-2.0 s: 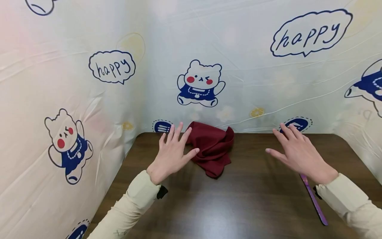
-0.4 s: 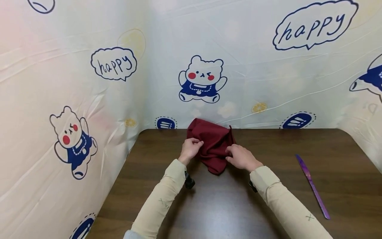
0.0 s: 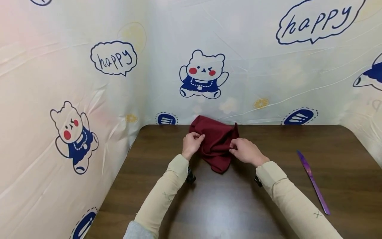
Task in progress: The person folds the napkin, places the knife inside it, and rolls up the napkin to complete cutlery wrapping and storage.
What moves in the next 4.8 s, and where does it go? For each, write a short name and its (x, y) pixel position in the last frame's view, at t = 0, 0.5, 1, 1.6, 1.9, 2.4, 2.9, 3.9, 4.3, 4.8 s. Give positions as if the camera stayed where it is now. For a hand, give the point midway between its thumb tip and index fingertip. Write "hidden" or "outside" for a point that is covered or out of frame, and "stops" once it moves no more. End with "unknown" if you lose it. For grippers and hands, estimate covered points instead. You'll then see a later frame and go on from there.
dark red cloth napkin: (214, 142) (218, 143) (224, 146) (224, 149) (223, 149) (222, 139) (234, 161) (234, 166) (234, 166) (229, 152)
left hand: (197, 138) (189, 128) (183, 130) (199, 151) (199, 153) (179, 138) (187, 148) (196, 144) (197, 157) (164, 131)
right hand: (226, 151) (242, 144) (260, 141) (238, 146) (239, 145) (263, 124) unknown

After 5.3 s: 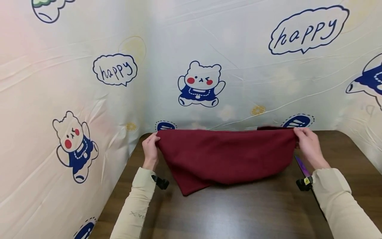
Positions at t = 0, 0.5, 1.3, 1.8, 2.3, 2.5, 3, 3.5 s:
dark red cloth napkin: (224, 157) (226, 167) (228, 170) (228, 168) (228, 163) stops
left hand: (154, 137) (162, 159) (173, 150) (168, 139) (170, 151) (170, 156) (165, 166) (162, 182)
right hand: (287, 130) (285, 152) (279, 161) (281, 146) (277, 151) (278, 163) (283, 175) (283, 173)

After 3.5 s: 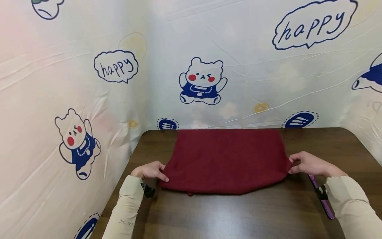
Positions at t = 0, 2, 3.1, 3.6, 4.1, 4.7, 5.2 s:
dark red cloth napkin: (229, 161) (232, 167) (233, 181) (235, 182) (237, 183) stops
left hand: (164, 179) (164, 174) (163, 203) (156, 204) (160, 194) (185, 184) (188, 183)
right hand: (285, 171) (291, 172) (304, 208) (312, 209) unknown

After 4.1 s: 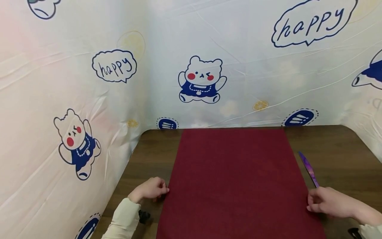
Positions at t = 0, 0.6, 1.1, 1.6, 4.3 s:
left hand: (160, 194) (186, 183) (188, 182) (177, 200) (172, 231)

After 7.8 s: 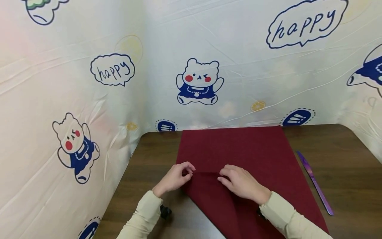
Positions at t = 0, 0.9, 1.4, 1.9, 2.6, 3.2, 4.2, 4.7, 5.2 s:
dark red cloth napkin: (247, 175) (251, 172) (253, 170) (255, 168) (256, 165) (258, 162) stops
left hand: (188, 174) (179, 161) (184, 155) (185, 150) (190, 152) (195, 152) (202, 152) unknown
right hand: (215, 181) (238, 159) (248, 150) (253, 143) (259, 134) (267, 129) (273, 128) (272, 132) (271, 132)

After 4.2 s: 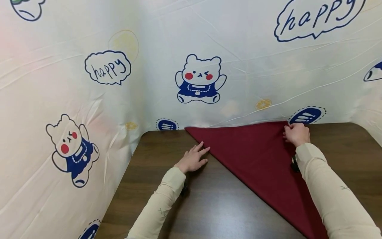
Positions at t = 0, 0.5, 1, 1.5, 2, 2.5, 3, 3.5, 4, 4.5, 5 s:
dark red cloth napkin: (264, 163) (264, 164) (263, 163) (263, 162) (263, 163) (264, 164) (263, 165) (262, 166) (255, 166) (247, 167) (241, 169)
right hand: (280, 128) (279, 132) (277, 132) (279, 135) (274, 137) (268, 147) (266, 161) (266, 163) (264, 167) (260, 169) (252, 169)

